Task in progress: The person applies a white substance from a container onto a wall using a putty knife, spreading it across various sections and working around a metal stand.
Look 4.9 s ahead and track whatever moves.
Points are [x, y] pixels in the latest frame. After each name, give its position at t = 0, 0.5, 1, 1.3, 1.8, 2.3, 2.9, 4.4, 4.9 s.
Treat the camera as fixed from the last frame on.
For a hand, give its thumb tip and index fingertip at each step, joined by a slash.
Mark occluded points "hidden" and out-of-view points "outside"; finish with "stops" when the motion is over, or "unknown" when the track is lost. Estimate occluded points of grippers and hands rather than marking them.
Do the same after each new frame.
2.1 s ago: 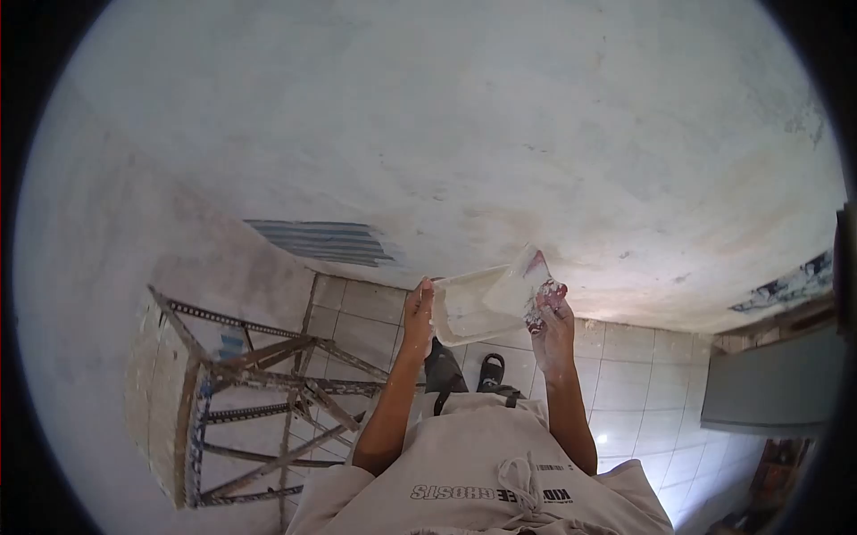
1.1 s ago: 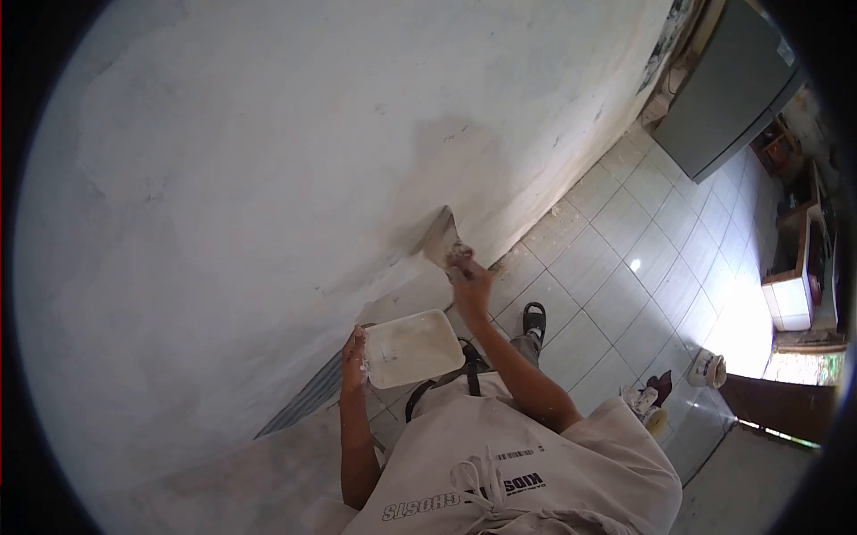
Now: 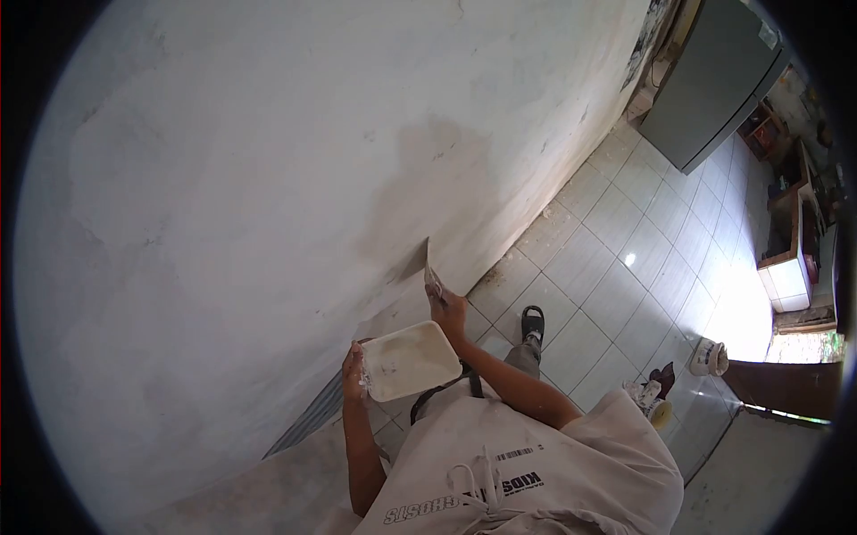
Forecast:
white rectangular plastic container: [410, 361] [408, 363] [406, 358] [408, 356] [412, 359] [424, 345] [498, 311] [438, 306] [392, 323]
wide putty knife with red handle: [430, 272] [443, 257] [430, 263] [468, 254] [460, 265] [442, 267] [502, 307] [476, 213] [436, 206]
left hand: [354, 344]/[370, 343] [352, 345]/[370, 344] [350, 345]/[368, 342] [352, 343]/[372, 341] [357, 341]/[375, 339] [371, 348]/[377, 342] [444, 340]/[455, 327] [384, 337]/[393, 325] [335, 304]/[354, 305]
right hand: [434, 287]/[435, 275] [442, 268]/[437, 267] [429, 281]/[428, 278] [464, 271]/[460, 266] [460, 276]/[457, 273] [460, 278]/[455, 272] [520, 299]/[499, 302] [491, 212]/[480, 203] [435, 220]/[430, 219]

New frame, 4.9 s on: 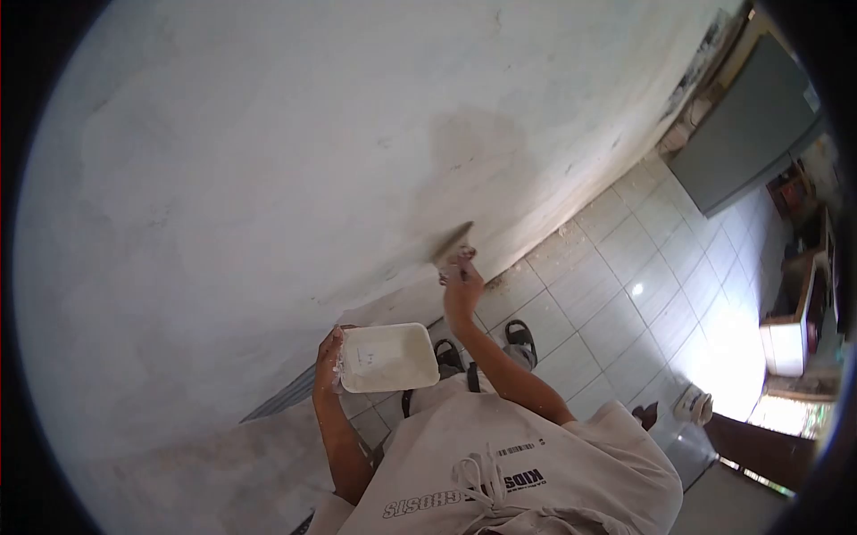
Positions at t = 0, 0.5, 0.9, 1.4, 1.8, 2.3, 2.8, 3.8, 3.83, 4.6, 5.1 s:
white rectangular plastic container: [388, 357] [375, 364] [376, 367] [380, 365] [383, 363] [383, 360] [399, 363] [488, 366] [488, 367] [475, 376] [463, 374]
wide putty knife with red handle: [454, 250] [459, 246] [457, 273] [457, 274] [431, 270] [433, 284] [423, 273] [484, 367] [483, 369] [470, 377] [471, 388]
left hand: [336, 328]/[354, 331] [334, 327]/[350, 332] [335, 326]/[352, 333] [336, 329]/[354, 333] [337, 329]/[355, 333] [338, 330]/[356, 334] [352, 353]/[361, 348] [429, 388]/[447, 379] [430, 388]/[448, 379] [425, 401]/[436, 388] [416, 403]/[427, 389]
right hand: [450, 265]/[445, 262] [460, 266]/[456, 262] [456, 288]/[451, 285] [462, 279]/[456, 280] [434, 279]/[427, 277] [438, 298]/[438, 281] [419, 290]/[416, 295] [506, 354]/[483, 358] [507, 356]/[485, 360] [494, 367]/[471, 376] [487, 382]/[471, 394]

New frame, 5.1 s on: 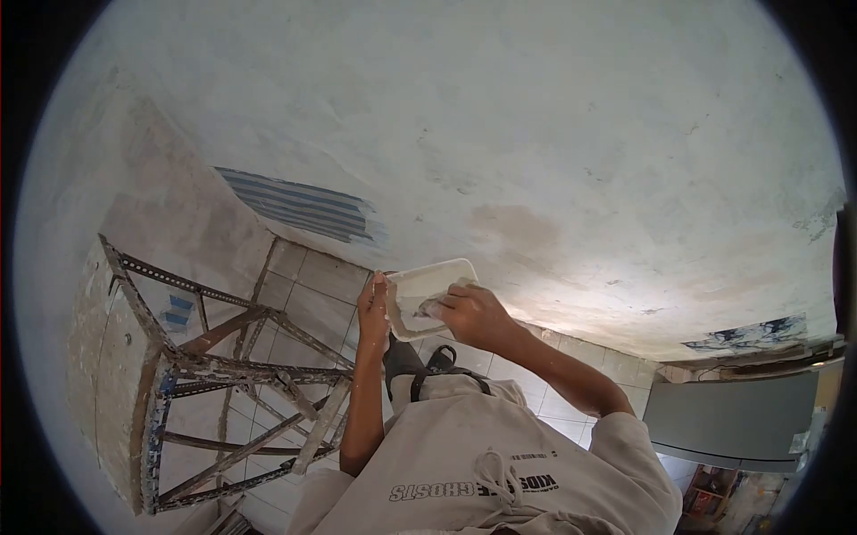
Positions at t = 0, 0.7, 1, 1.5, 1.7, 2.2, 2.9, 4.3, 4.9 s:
white rectangular plastic container: [431, 298] [427, 296] [432, 294] [443, 300] [446, 300] [439, 293] [437, 290] [415, 247] [396, 268]
wide putty knife with red handle: [434, 306] [438, 316] [445, 306] [449, 300] [446, 293] [436, 297] [448, 307] [516, 261] [495, 265]
left hand: [381, 277]/[394, 280] [373, 279]/[388, 282] [378, 277]/[393, 282] [389, 280]/[404, 284] [395, 278]/[412, 282] [388, 275]/[406, 278] [385, 272]/[401, 279] [416, 194]/[419, 211] [414, 222]/[411, 239]
right hand: [448, 316]/[430, 310] [451, 322]/[439, 318] [459, 312]/[449, 306] [460, 308]/[453, 303] [459, 298]/[448, 292] [453, 301]/[438, 295] [461, 317]/[451, 311] [519, 268]/[519, 270] [485, 273]/[490, 275]

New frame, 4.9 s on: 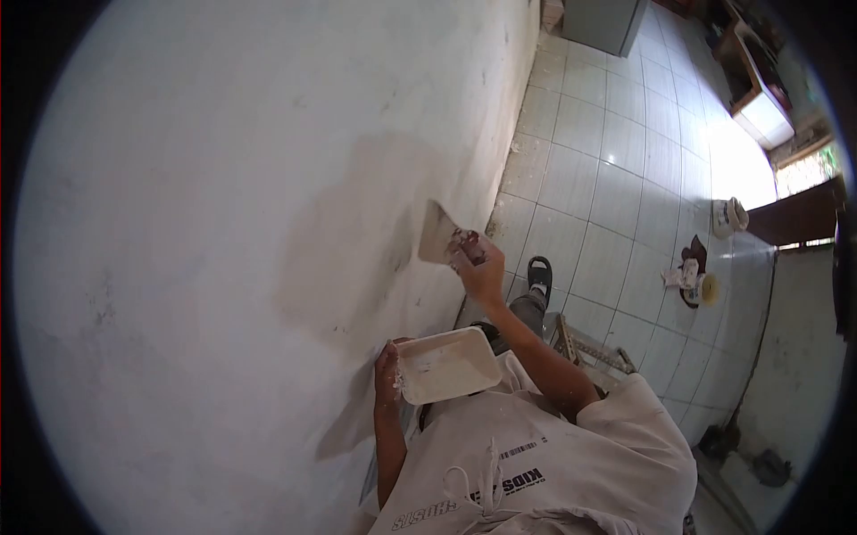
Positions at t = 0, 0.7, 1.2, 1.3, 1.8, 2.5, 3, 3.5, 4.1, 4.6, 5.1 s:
wide putty knife with red handle: [445, 237] [449, 222] [413, 252] [439, 239] [414, 261] [420, 272] [402, 283] [430, 182] [452, 186] [434, 232] [399, 189]
right hand: [455, 250]/[457, 244] [450, 241]/[454, 235] [432, 273]/[428, 254] [445, 259]/[442, 240] [434, 289]/[426, 269] [440, 300]/[432, 277] [414, 310]/[407, 287] [434, 212]/[433, 181] [457, 201]/[460, 181] [452, 248]/[445, 230] [395, 219]/[401, 190]

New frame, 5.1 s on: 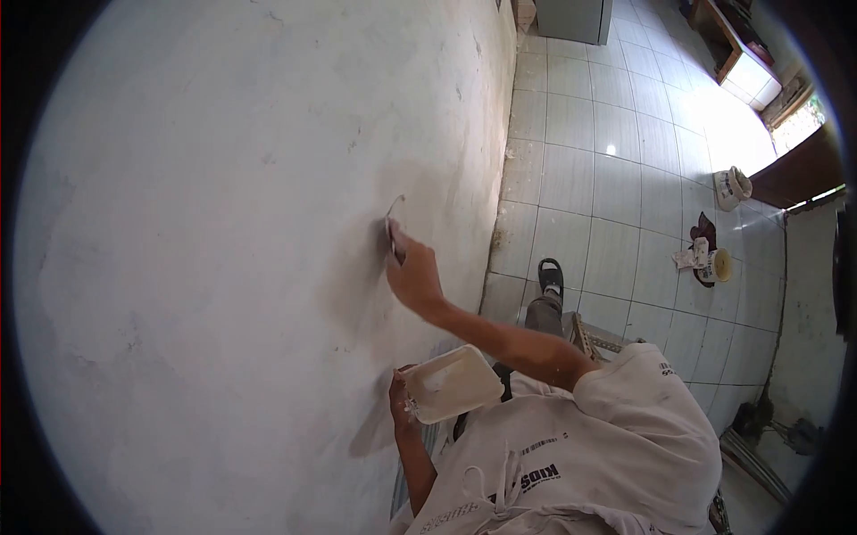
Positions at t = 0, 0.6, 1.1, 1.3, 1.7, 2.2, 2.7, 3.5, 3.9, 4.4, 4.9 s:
white rectangular plastic container: [453, 384] [451, 382] [449, 376] [448, 367] [448, 354] [498, 345] [492, 353] [522, 304] [592, 259] [634, 269] [647, 267]
wide putty knife with red handle: [392, 225] [436, 217] [440, 198] [490, 215] [393, 223] [461, 232] [469, 237] [497, 266] [426, 251] [403, 223] [413, 229]
left hand: [394, 374]/[416, 369] [392, 376]/[413, 368] [389, 377]/[409, 365] [391, 378]/[409, 366] [397, 382]/[409, 371] [468, 398]/[472, 387] [468, 407]/[470, 394] [519, 354]/[517, 339] [614, 301]/[601, 295] [660, 305]/[646, 303] [671, 304]/[657, 297]
right hand: [393, 253]/[394, 225] [437, 220]/[434, 206] [471, 205]/[462, 185] [499, 216]/[492, 205] [385, 230]/[382, 212] [488, 209]/[468, 210] [493, 225]/[482, 226] [494, 239]/[483, 248] [429, 244]/[423, 238] [406, 208]/[397, 201] [416, 213]/[408, 204]

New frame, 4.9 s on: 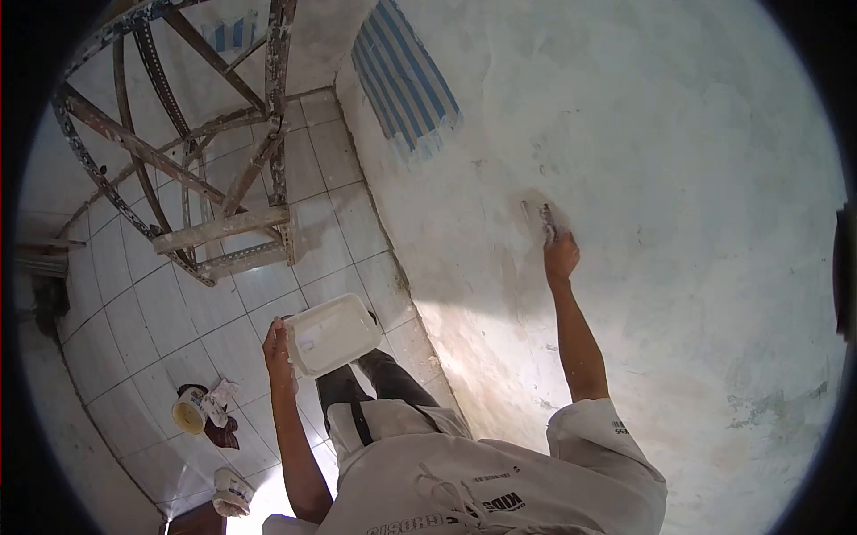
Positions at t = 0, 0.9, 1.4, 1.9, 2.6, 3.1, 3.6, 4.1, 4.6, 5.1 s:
white rectangular plastic container: [332, 336] [400, 330] [412, 326] [419, 311] [475, 266] [514, 248] [507, 248] [494, 257] [477, 255] [473, 223]
wide putty knife with red handle: [541, 219] [424, 321] [414, 333] [439, 324] [524, 274] [541, 275] [530, 273] [541, 255] [550, 255] [566, 237]
left hand: [278, 321]/[290, 318] [350, 298]/[362, 299] [369, 280]/[381, 288] [376, 265]/[383, 275] [457, 218]/[453, 230] [522, 206]/[514, 218] [525, 217]/[513, 230] [513, 220]/[500, 234] [500, 216]/[484, 228] [476, 190]/[485, 191]
right hand: [547, 231]/[556, 233] [457, 326]/[449, 314] [449, 335]/[436, 321] [465, 323]/[453, 310] [545, 283]/[537, 270] [547, 293]/[545, 289] [527, 284]/[526, 287] [534, 251]/[532, 259] [540, 244]/[539, 255] [558, 220]/[559, 229]

